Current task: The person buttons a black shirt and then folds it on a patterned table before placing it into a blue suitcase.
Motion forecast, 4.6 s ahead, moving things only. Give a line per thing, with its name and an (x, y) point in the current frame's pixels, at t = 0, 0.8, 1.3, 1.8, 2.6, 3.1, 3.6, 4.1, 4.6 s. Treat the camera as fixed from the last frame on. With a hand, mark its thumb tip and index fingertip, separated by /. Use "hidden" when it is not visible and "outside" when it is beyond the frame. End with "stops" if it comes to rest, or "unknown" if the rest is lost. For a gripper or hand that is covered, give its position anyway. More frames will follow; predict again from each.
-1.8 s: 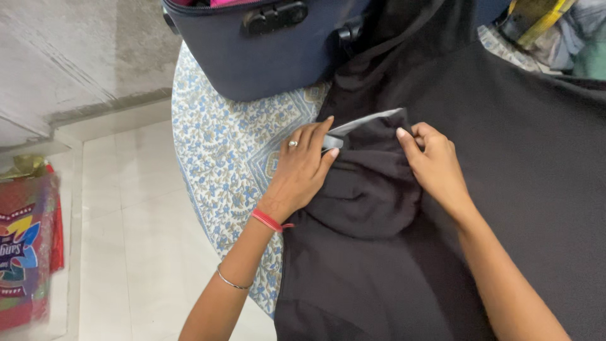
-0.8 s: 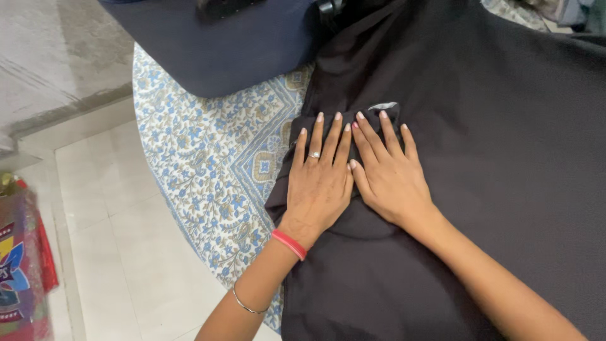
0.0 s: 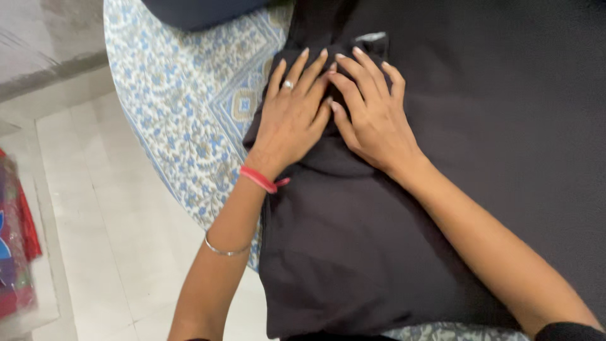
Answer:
black long-sleeved shirt: (445, 142) (466, 152) (473, 122) (471, 125) (464, 113) (481, 113) (523, 115) (507, 111) (486, 101)
left hand: (329, 102)/(329, 70) (325, 100)/(327, 66) (311, 118)/(318, 85) (314, 131)/(320, 105) (301, 120)/(307, 117) (291, 111)/(295, 105) (454, 145)/(474, 99) (491, 178)/(499, 153) (499, 157)/(491, 141)
right hand: (334, 109)/(332, 77) (355, 326)/(354, 312) (370, 109)/(372, 115) (338, 220)/(316, 163) (381, 54)/(410, 35) (402, 54)/(408, 51) (473, 153)/(483, 118) (567, 250)/(579, 209) outside

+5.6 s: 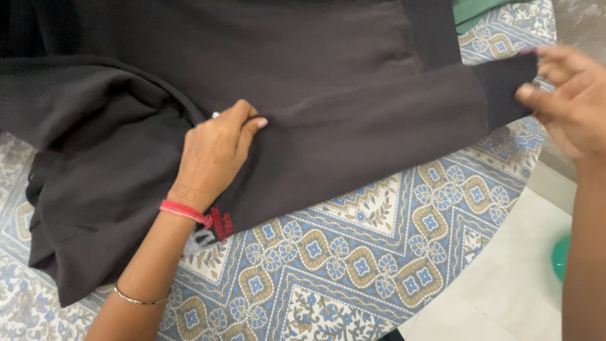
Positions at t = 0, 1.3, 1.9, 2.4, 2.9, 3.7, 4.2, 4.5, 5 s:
black long-sleeved shirt: (260, 109) (251, 115) (286, 126) (247, 164) (252, 161) (242, 169) (246, 174) (254, 156) (239, 148)
left hand: (263, 117)/(249, 121) (266, 213)/(304, 167) (281, 263)/(310, 226) (70, 212)/(46, 209) (59, 200)/(54, 209) (88, 248)/(78, 259) (210, 195)/(234, 195) (176, 161)/(211, 157) (205, 170)/(233, 167)
right hand: (517, 95)/(522, 57) (473, 146)/(424, 106) (471, 101)/(474, 98) (327, 152)/(323, 132) (226, 106)/(240, 101) (165, 233)/(141, 183) (201, 147)/(194, 140) (197, 138)/(186, 139) (56, 166)/(55, 131)

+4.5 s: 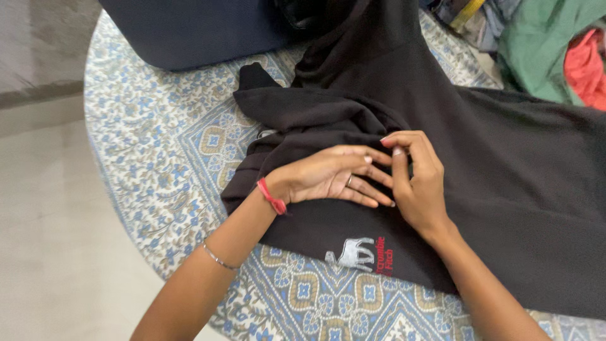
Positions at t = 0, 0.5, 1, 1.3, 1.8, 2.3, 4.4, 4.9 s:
black long-sleeved shirt: (440, 185) (424, 171) (418, 173) (427, 167) (445, 185) (448, 181) (435, 197) (413, 184)
left hand: (370, 153)/(390, 165) (373, 171)/(390, 180) (361, 172)/(385, 169) (359, 164)/(381, 161) (358, 184)/(375, 170) (355, 235)/(368, 176) (260, 221)/(264, 232) (260, 220)/(248, 198)
right hand: (399, 146)/(390, 142) (265, 107)/(276, 82) (305, 69)/(304, 61) (543, 50)/(535, 35) outside (538, 186)/(596, 166) (590, 270)/outside (397, 158)/(403, 148)

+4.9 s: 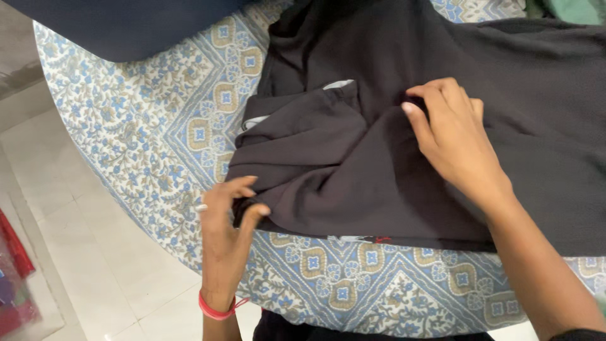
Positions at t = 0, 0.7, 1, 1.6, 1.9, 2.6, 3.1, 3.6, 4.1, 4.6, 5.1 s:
black long-sleeved shirt: (426, 142) (416, 139) (420, 130) (426, 132) (442, 142) (442, 178) (438, 172) (433, 164) (438, 167) (437, 184) (431, 197)
left hand: (267, 205)/(249, 185) (247, 197)/(246, 195) (310, 208)/(305, 169) (284, 236)/(315, 181) (272, 223)/(321, 184) (303, 290)/(333, 234) (394, 143)/(400, 96) (356, 64)/(365, 46) (368, 68)/(379, 32) (361, 73)/(360, 68) (370, 194)/(348, 179)
right hand: (406, 111)/(412, 96) (405, 86)/(415, 84) (393, 128)/(404, 98) (564, 241)/(577, 180) (585, 254)/(572, 197) (599, 276)/(572, 225) (541, 133)/(545, 96) (535, 90)/(553, 70) (577, 100)/(597, 61) outside outside/(602, 176)

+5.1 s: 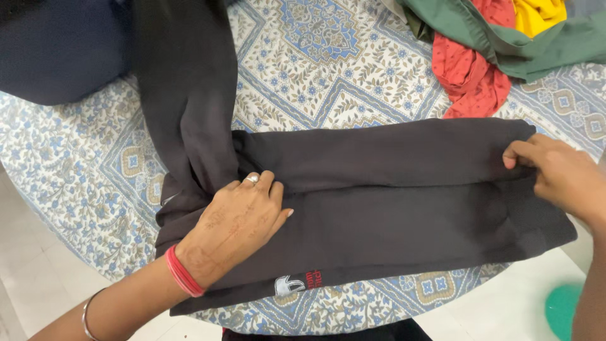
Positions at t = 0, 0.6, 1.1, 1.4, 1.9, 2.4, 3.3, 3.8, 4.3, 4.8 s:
black long-sleeved shirt: (360, 204) (362, 206) (367, 192) (355, 197) (346, 201) (322, 204) (368, 200) (363, 204) (358, 203) (359, 199)
left hand: (289, 212)/(267, 201) (270, 152)/(254, 127) (265, 129)/(247, 118) (184, 101)/(164, 97) (157, 79)/(157, 80) (211, 205)/(228, 130) (216, 219)/(227, 214) (232, 167)/(219, 173) (198, 126)/(191, 130) (167, 125)/(167, 129)
right hand: (543, 170)/(516, 160) (510, 123)/(511, 126) (528, 116)/(545, 114) (482, 119)/(496, 107) (296, 132)/(300, 87) (322, 160)/(326, 96) (430, 196)/(431, 169) (533, 199)/(530, 184) (510, 136)/(516, 137) (489, 122)/(504, 104)

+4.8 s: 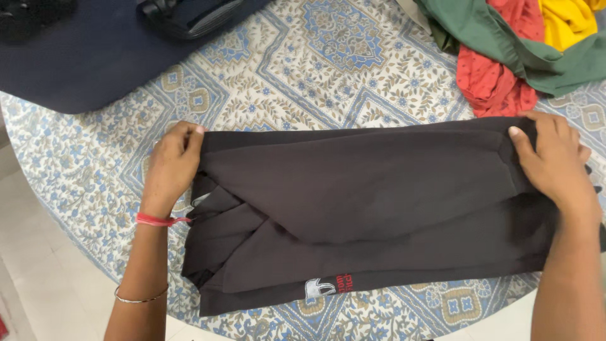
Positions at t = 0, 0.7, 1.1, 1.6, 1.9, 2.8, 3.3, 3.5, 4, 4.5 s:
black long-sleeved shirt: (383, 207) (392, 208) (373, 206) (336, 162) (340, 161) (325, 159) (313, 163) (313, 166) (312, 167) (301, 185)
left hand: (200, 128)/(198, 132) (230, 169)/(201, 155) (201, 170)/(174, 150) (243, 168)/(198, 127) (272, 187)/(219, 144) (390, 134)/(383, 88) (392, 138)/(386, 95) (393, 141)/(387, 97) (399, 143)/(395, 102) (387, 112)/(391, 87)
right hand: (513, 134)/(528, 117) (518, 133)/(572, 134) (537, 118)/(575, 127) (398, 113)/(417, 69) (436, 112)/(450, 77) (407, 114)/(433, 75) (451, 103)/(518, 97) (455, 103)/(514, 98) (469, 104)/(507, 78) (386, 165)/(413, 122)

